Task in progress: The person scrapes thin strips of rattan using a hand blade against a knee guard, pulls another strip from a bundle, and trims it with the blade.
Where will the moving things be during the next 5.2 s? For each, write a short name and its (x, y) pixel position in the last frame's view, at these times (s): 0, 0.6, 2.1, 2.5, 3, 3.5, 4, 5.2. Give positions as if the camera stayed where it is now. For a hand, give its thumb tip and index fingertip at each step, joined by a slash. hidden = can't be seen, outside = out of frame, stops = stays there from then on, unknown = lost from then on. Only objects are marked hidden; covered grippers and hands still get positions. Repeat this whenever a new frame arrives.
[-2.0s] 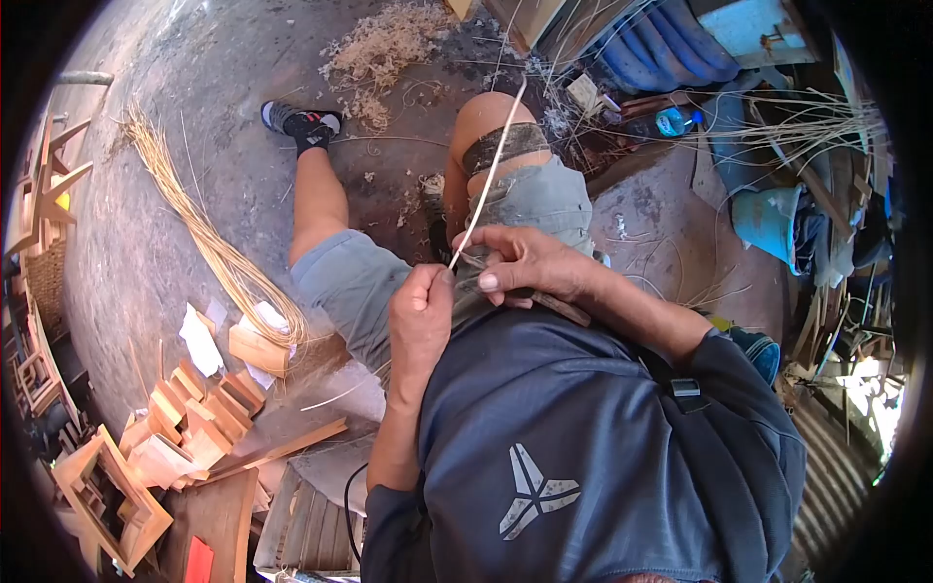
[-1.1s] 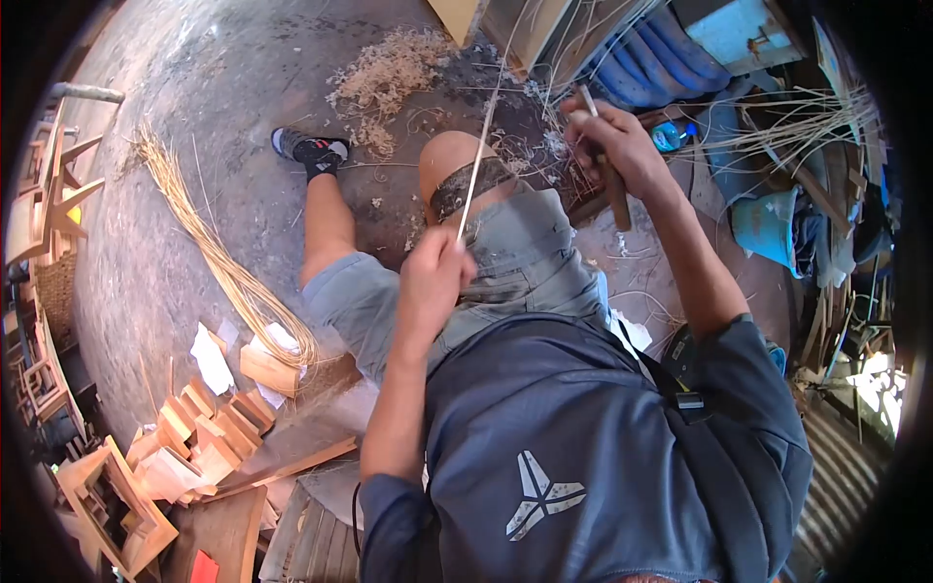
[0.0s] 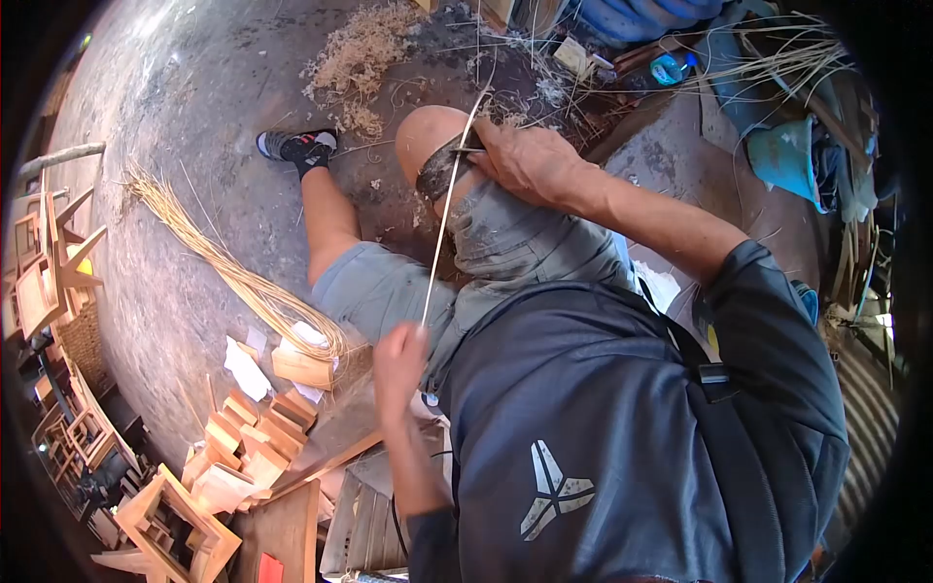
thin pale rattan strip: (448, 204) (463, 140) (466, 166) (452, 210) (455, 196) (465, 133) (433, 228) (455, 212)
wooden-handled knife: (475, 150) (471, 154) (479, 152) (494, 120) (481, 139) (480, 152) (498, 130) (568, 272)
left hand: (421, 332)/(421, 347) (442, 179)/(428, 192) (454, 215)/(448, 232) (409, 344)/(414, 365) (434, 290)/(433, 308) (463, 183)/(456, 199) (377, 367)/(367, 358) (437, 258)/(443, 262)
right hand: (479, 161)/(488, 132) (478, 161)/(485, 137) (485, 161)/(497, 139) (493, 119)/(499, 108) (488, 147)/(494, 126) (486, 164)/(495, 139) (499, 138)/(514, 129) (509, 234)/(510, 252)

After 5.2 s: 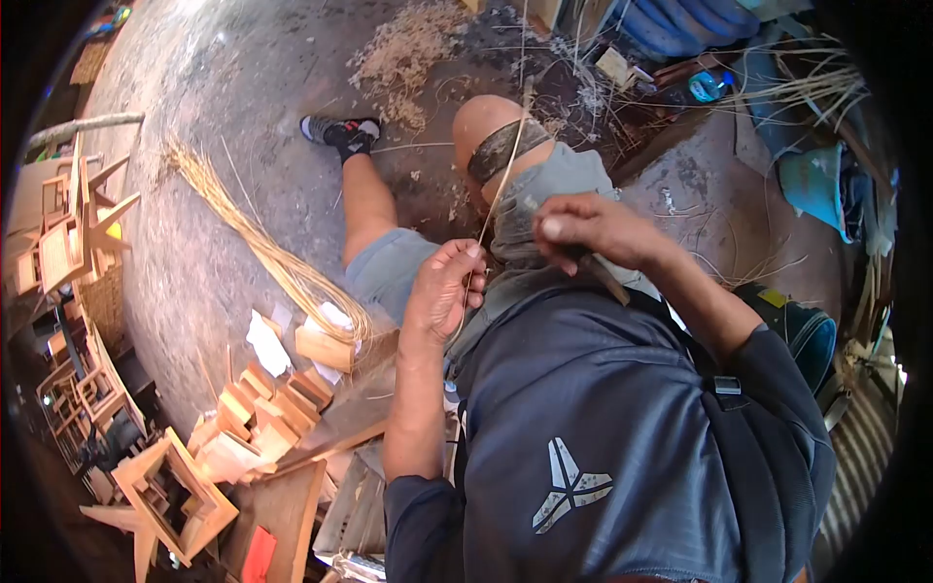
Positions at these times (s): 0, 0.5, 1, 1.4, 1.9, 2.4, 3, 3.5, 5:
thin pale rattan strip: (493, 204) (507, 219) (517, 216) (513, 223) (505, 194) (514, 210) (511, 226) (517, 230) (531, 131)
wooden-handled knife: (595, 268) (596, 246) (598, 250) (563, 290) (504, 213) (595, 255) (597, 247) (578, 283) hidden
left hand: (472, 246)/(477, 251) (488, 287)/(490, 291) (493, 302)/(488, 301) (490, 303)/(486, 300) (486, 268)/(484, 268) (489, 288)/(486, 287) (473, 323)/(471, 317) (479, 315)/(477, 312) (512, 159)/(512, 152)
right hand: (542, 226)/(542, 245) (525, 185)/(523, 189) (521, 222)/(521, 223) (504, 282)/(501, 276) (499, 228)/(490, 208) (517, 213)/(518, 210) (523, 209)/(520, 211) (507, 259)/(516, 261) (557, 122)/(547, 109)

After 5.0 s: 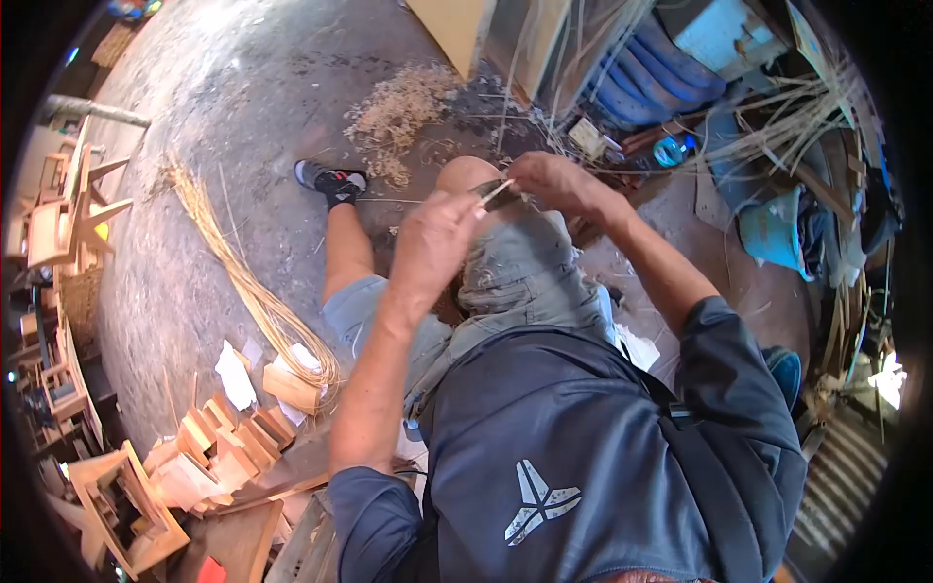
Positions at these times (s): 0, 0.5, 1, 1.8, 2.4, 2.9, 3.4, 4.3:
thin pale rattan strip: (496, 191) (351, 177) (67, 216) hidden hidden hidden hidden hidden

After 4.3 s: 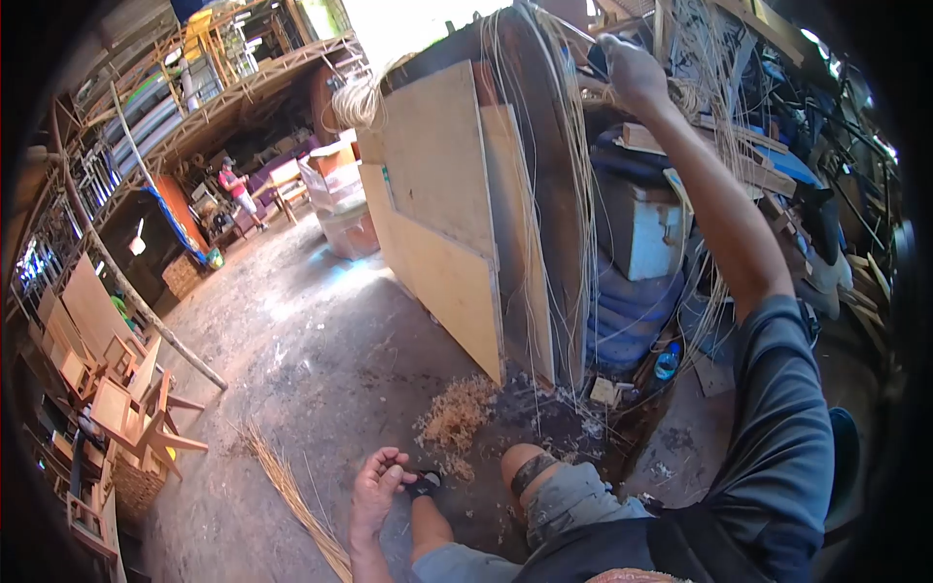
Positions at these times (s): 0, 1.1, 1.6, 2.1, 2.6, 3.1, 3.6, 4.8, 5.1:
thin pale rattan strip: hidden hidden hidden hidden outside outside (426, 582) (384, 552) (385, 547)
left hand: (398, 467)/(396, 453) outside outside outside outside outside outside outside outside
right hand: (605, 52)/(608, 51) (590, 433)/(591, 427) (622, 464)/(628, 463) (615, 468)/(622, 467) (609, 468)/(615, 467) (578, 435)/(580, 435) (438, 576)/(439, 578) (464, 412)/(462, 415) (472, 416)/(469, 419)

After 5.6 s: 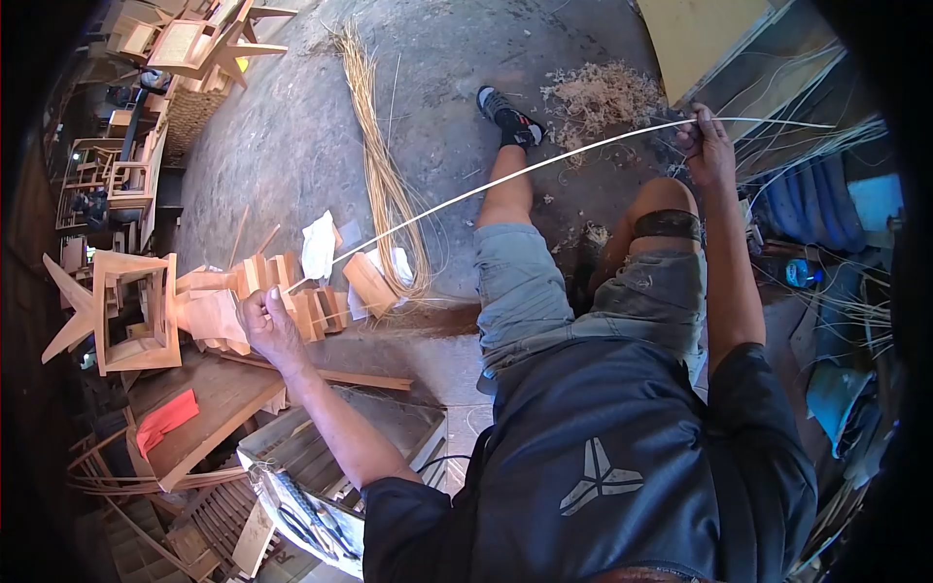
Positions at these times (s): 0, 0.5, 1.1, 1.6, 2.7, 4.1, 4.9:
thin pale rattan strip: (481, 189) (536, 168) (526, 168) (573, 227) (660, 184) (710, 209) (678, 262)
left hand: (274, 288)/(272, 298) (261, 276)/(261, 286) (273, 274)/(273, 285) (533, 174)/(531, 164) (499, 219)/(495, 223) (639, 238)/(634, 234) (623, 287)/(620, 293)
right hand: (704, 111)/(694, 106) (712, 123)/(704, 118) (710, 128)/(700, 121) (631, 156)/(623, 151) (765, 163)/(758, 159) (698, 207)/(696, 206) (691, 350)/(700, 342)

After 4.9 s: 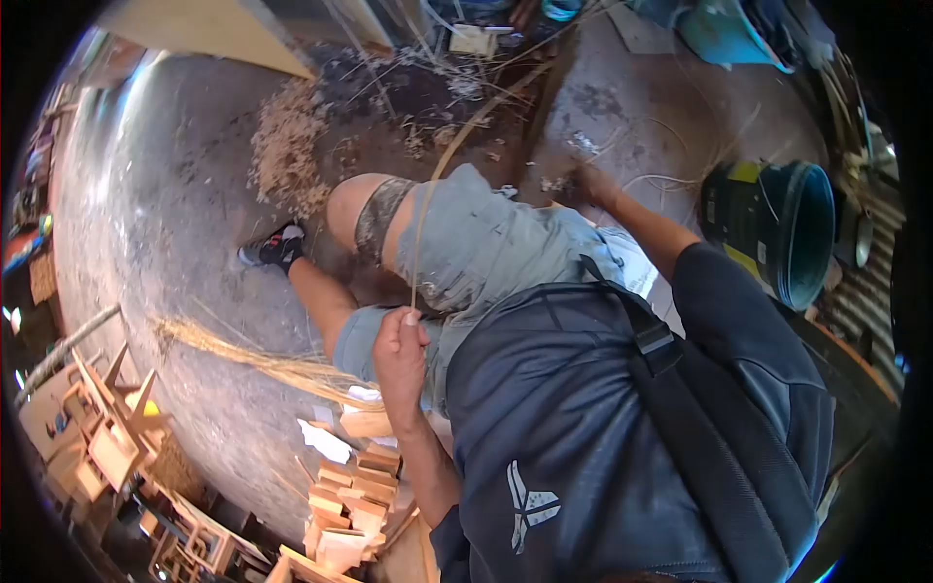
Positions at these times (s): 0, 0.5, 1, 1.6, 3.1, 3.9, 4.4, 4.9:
wooden-handled knife: hidden (582, 168) (424, 316) (481, 245) (377, 228) (375, 234) (369, 243) (369, 244)
thin pale rattan strip: (423, 219) (401, 220) (391, 245) (392, 277) (411, 316) (394, 293) (390, 321) (406, 324)
left hand: (411, 314)/(419, 314) (397, 322)/(407, 330) (393, 346)/(403, 345) (381, 390)/(389, 392) (433, 440)/(442, 458) (402, 335)/(411, 345) (364, 321)/(374, 323) (371, 265)/(380, 282)
right hand: (566, 190)/(565, 172) (553, 122)/(547, 127) (413, 347)/(409, 328) (379, 241)/(409, 255) (384, 232)/(400, 216) (385, 239)/(402, 219) (380, 248)/(388, 225) (382, 252)/(390, 229)

